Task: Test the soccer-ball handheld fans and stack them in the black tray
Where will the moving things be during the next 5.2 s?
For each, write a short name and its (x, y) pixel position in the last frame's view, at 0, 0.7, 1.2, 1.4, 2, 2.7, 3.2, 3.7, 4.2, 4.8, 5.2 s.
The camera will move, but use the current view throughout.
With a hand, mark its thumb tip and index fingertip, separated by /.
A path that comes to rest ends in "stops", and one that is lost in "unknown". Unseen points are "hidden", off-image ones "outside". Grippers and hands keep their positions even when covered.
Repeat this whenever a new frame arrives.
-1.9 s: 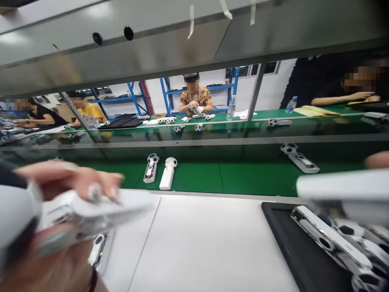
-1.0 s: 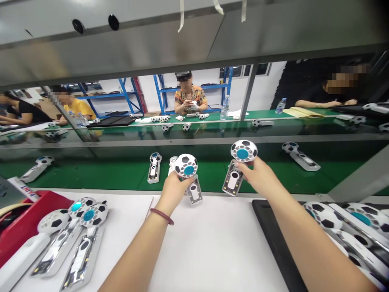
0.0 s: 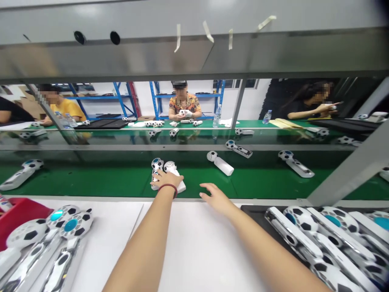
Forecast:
soccer-ball handheld fan: (157, 172) (160, 174) (192, 194) (193, 200) (209, 203) (208, 191) (209, 188) (208, 188) (207, 189) stops
soccer-ball handheld fan: (174, 175) (170, 176) (188, 180) (187, 189) (181, 197) (187, 191) (185, 195) stops
left hand: (182, 177)/(169, 174) (175, 174)/(168, 174) (191, 192)/(187, 182) (186, 194)/(180, 179) (180, 189)/(177, 179) (183, 193)/(186, 192) (189, 202)/(184, 192) (190, 204)/(185, 190) (190, 204)/(185, 190) (190, 204)/(186, 191) (194, 208)/(187, 189)
right hand: (202, 194)/(199, 186) (201, 190)/(198, 184) (202, 193)/(194, 188) (206, 199)/(192, 193) (213, 180)/(207, 184) (202, 188)/(204, 187) (207, 190)/(209, 182) (205, 192)/(207, 180) (204, 193)/(205, 180) (204, 194)/(204, 180) (203, 199)/(203, 180)

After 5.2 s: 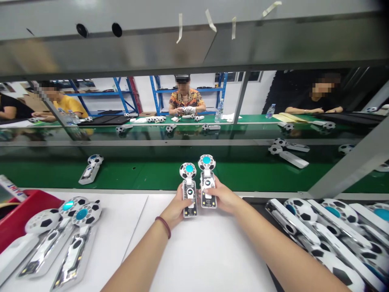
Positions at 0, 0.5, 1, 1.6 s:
soccer-ball handheld fan: (189, 189) (191, 190) (190, 190) (177, 173)
left hand: (196, 199)/(190, 182) (198, 202)/(191, 182) (198, 201)/(190, 182) (186, 186)/(180, 166)

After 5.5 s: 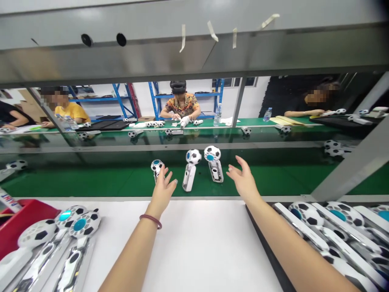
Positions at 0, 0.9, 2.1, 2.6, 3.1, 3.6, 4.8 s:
soccer-ball handheld fan: (158, 172) (158, 172) (209, 205) (207, 207) (207, 207) (206, 208) (214, 212)
left hand: (174, 179)/(165, 164) (177, 185)/(173, 176) (211, 218)/(211, 206) (215, 217)/(209, 207) (214, 216)/(208, 206) (213, 214)/(207, 204) (222, 236)/(212, 205)
right hand: (230, 167)/(234, 156) (209, 188)/(205, 184) (210, 189)/(203, 175) (207, 194)/(201, 177) (207, 192)/(199, 180) (208, 193)/(201, 179) (211, 207)/(197, 200)

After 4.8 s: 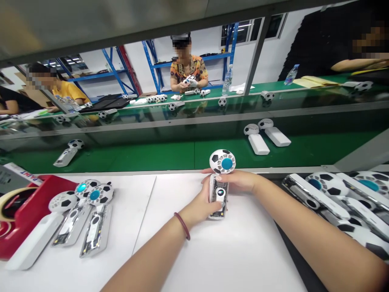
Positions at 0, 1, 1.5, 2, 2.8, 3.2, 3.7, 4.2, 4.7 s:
soccer-ball handheld fan: (220, 183) hidden hidden (278, 128) (230, 124) stops
left hand: (227, 205)/(218, 177) (217, 192)/(226, 189) (217, 192)/(226, 190) (218, 189)/(226, 192) (221, 200)/(225, 198) (224, 198)/(228, 197) (227, 201)/(225, 202) stops

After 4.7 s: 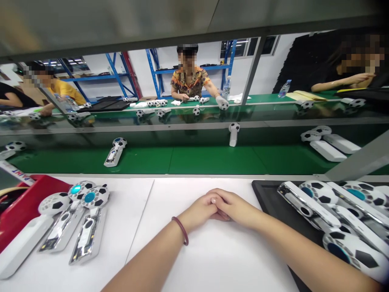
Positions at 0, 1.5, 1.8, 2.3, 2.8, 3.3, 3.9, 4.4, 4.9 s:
soccer-ball handheld fan: (115, 152) (115, 152) (115, 152) (115, 152) (115, 152) (115, 152) (115, 152) (115, 152) (184, 146)
left hand: (226, 207)/(225, 208) (228, 206)/(226, 208) (227, 206)/(226, 208) (226, 207)/(225, 208) (227, 207)/(225, 208) (226, 206)/(224, 208) (226, 206)/(224, 208) (196, 184)/(203, 180) (186, 160)/(187, 160)
right hand: (214, 199)/(207, 201) (214, 199)/(207, 202) (214, 199)/(207, 201) (214, 199)/(206, 201) (214, 199)/(205, 199) (214, 199)/(205, 199) (214, 199)/(207, 201) (213, 202)/(205, 192) (213, 202)/(204, 192)

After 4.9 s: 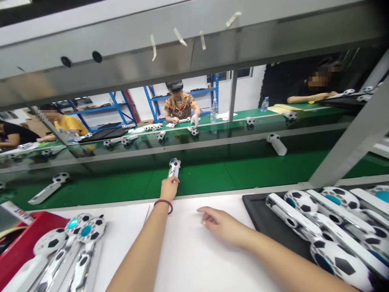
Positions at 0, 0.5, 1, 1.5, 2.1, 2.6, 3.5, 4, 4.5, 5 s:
soccer-ball handheld fan: (174, 171) (209, 202) (208, 204) (205, 219) stops
left hand: (179, 182)/(181, 182) (205, 236)/(215, 238) (210, 235)/(213, 214) (212, 227)/(206, 204) (216, 233)/(208, 208) (217, 234)/(210, 209) (215, 234)/(208, 207) (216, 237)/(208, 207) stops
right hand: (206, 223)/(197, 213) (211, 200)/(214, 183) (218, 195)/(219, 181) (210, 215)/(203, 194) (212, 210)/(204, 196) (210, 208)/(203, 196) (209, 211)/(203, 194) stops

